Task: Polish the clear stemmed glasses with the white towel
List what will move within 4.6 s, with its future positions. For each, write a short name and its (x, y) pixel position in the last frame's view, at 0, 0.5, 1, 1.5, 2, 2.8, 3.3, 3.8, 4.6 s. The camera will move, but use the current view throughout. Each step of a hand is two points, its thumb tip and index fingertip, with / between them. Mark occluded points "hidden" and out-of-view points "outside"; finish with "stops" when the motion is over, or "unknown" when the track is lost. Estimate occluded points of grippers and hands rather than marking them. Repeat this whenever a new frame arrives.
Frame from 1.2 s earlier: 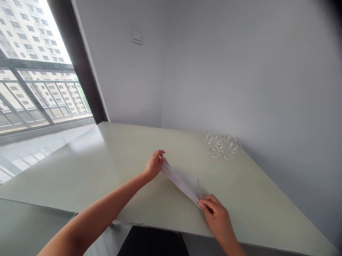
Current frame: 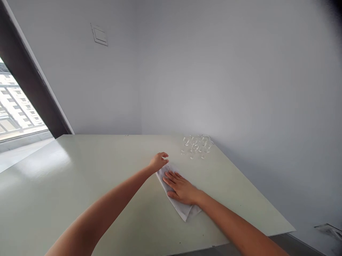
white towel: (178, 193) (197, 196) stops
small clear stemmed glass: hidden (187, 144) (172, 141) (95, 144) stops
clear stemmed glass: hidden hidden (195, 150) (187, 166) (159, 161) (84, 152) stops
clear stemmed glass: hidden hidden hidden hidden hidden hidden (209, 149) (203, 148) (82, 160)
left hand: (168, 161)/(168, 158) (182, 152)/(179, 145) (174, 145)/(173, 144) (102, 146)/(100, 145) (125, 167)/(125, 164) (94, 153)/(92, 155) (90, 158)/(86, 155) (99, 168)/(96, 158) (96, 164)/(94, 165)
right hand: (168, 195)/(163, 179) (209, 174)/(204, 172) (187, 155)/(188, 156) (178, 169)/(179, 174) (148, 172)/(151, 167) (178, 178)/(178, 174) (210, 162)/(212, 159) (194, 153)/(198, 151) (153, 173)/(152, 164)

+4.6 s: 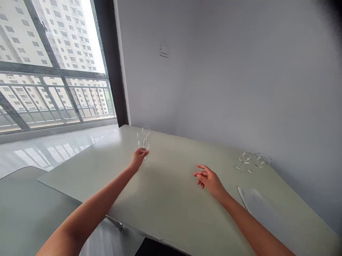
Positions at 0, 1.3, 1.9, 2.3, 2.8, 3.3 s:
clear stemmed glass: (244, 161) (232, 163) (161, 172) (128, 156) (130, 151) (131, 151)
wide clear stemmed glass: (260, 161) (260, 161) (260, 161) (260, 161) (260, 161) (243, 157)
left hand: (151, 151)/(148, 151) (137, 152)/(135, 147) (166, 175)/(165, 173) (135, 158)/(134, 158) (135, 156)/(135, 156) (106, 159)/(96, 154)
right hand: (199, 175)/(197, 166) (225, 167)/(226, 167) (172, 189)/(168, 182) (216, 194)/(213, 191) (256, 173)/(261, 169) (230, 161)/(231, 163)

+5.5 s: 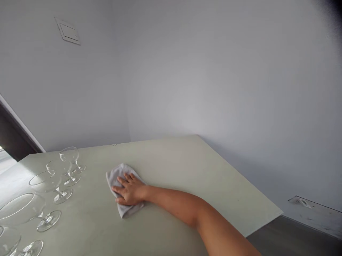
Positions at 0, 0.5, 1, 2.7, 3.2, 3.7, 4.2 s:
white towel: (125, 189) (184, 148) (195, 160) (154, 186) (153, 187) (171, 185) (174, 194)
small clear stemmed glass: (72, 159) (72, 159) (72, 159) (72, 159) (92, 163) (118, 169) (125, 179)
right hand: (116, 201)/(114, 186) (178, 147)/(180, 143) (187, 158)/(190, 153) (152, 189)/(145, 182) (157, 187)/(145, 181) (168, 169)/(166, 170) (175, 174)/(175, 171)

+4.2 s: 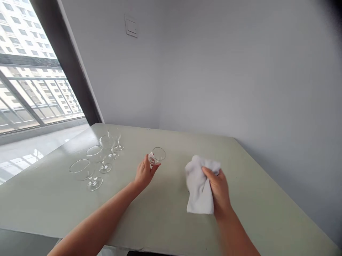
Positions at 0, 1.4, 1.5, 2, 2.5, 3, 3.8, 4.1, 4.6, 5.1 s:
white towel: (200, 184) (177, 174) (176, 177) (174, 178) (173, 181) (176, 176) (175, 180) (174, 177) (190, 162) (180, 169)
small clear stemmed glass: (157, 156) (166, 168) (167, 170) (169, 171) (171, 174) (173, 170) (175, 171) (169, 179) (167, 166) (179, 173)
left hand: (158, 162)/(153, 156) (167, 174)/(164, 162) (167, 173)/(165, 162) (168, 173)/(167, 162) (167, 176)/(171, 165) (169, 173)/(169, 164) (169, 172)/(169, 165) (164, 180)/(158, 184) (162, 166)/(158, 172) (170, 179)/(178, 171)
right hand: (205, 167)/(204, 164) (178, 174)/(177, 177) (174, 179)/(174, 171) (176, 174)/(173, 176) (173, 180)/(170, 183) (181, 171)/(178, 175) (183, 173)/(176, 179) (173, 192)/(169, 191) (190, 169)/(185, 159) (181, 174)/(176, 175)

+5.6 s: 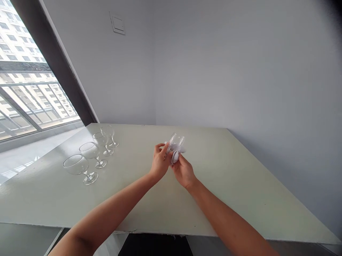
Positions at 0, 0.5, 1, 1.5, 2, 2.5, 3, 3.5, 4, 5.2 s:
white towel: (177, 151) (166, 169) (163, 159) (161, 161) (168, 160) (171, 160) (165, 156) (164, 159) (160, 158) (166, 167)
small clear stemmed glass: (175, 144) (165, 151) (149, 147) (138, 143) (192, 138) (225, 134) (221, 135) stops
left hand: (169, 153)/(170, 144) (171, 153)/(170, 147) (158, 147)/(157, 148) (146, 145)/(138, 138) (164, 162)/(158, 147) (163, 164)/(162, 152) (157, 162)/(158, 152) (147, 159)/(153, 153) (143, 157)/(143, 152) (145, 162)/(150, 154)
right hand: (178, 152)/(172, 152) (172, 158)/(165, 160) (166, 167)/(158, 164) (164, 157)/(165, 152) (188, 143)/(187, 142) (219, 137)/(221, 136) (183, 159)/(182, 154) (184, 167)/(182, 171) (177, 159)/(179, 161) (187, 177)/(184, 176)

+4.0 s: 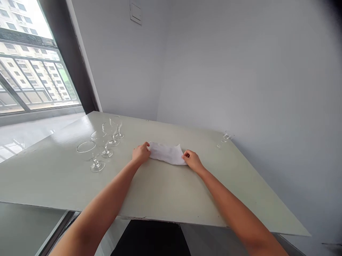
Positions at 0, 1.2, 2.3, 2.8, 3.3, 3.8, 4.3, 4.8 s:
white towel: (167, 154) (172, 162) (174, 176) (179, 175) (199, 168) (177, 169) (181, 169) (183, 169)
clear stemmed glass: (116, 127) (116, 127) (116, 127) (120, 126) (171, 145) (176, 158) stops
left hand: (150, 151)/(150, 147) (152, 156)/(157, 149) (134, 139)/(126, 134) (128, 124)/(124, 123) (169, 150)/(167, 140) (170, 158)/(174, 150) (177, 164)/(174, 159) (176, 163)/(175, 158)
right hand: (183, 156)/(185, 158) (192, 173)/(188, 172) (165, 167)/(158, 168) (167, 173)/(164, 173) (201, 152)/(192, 151) (176, 163)/(174, 164) (183, 167)/(182, 170) (184, 167)/(183, 169)

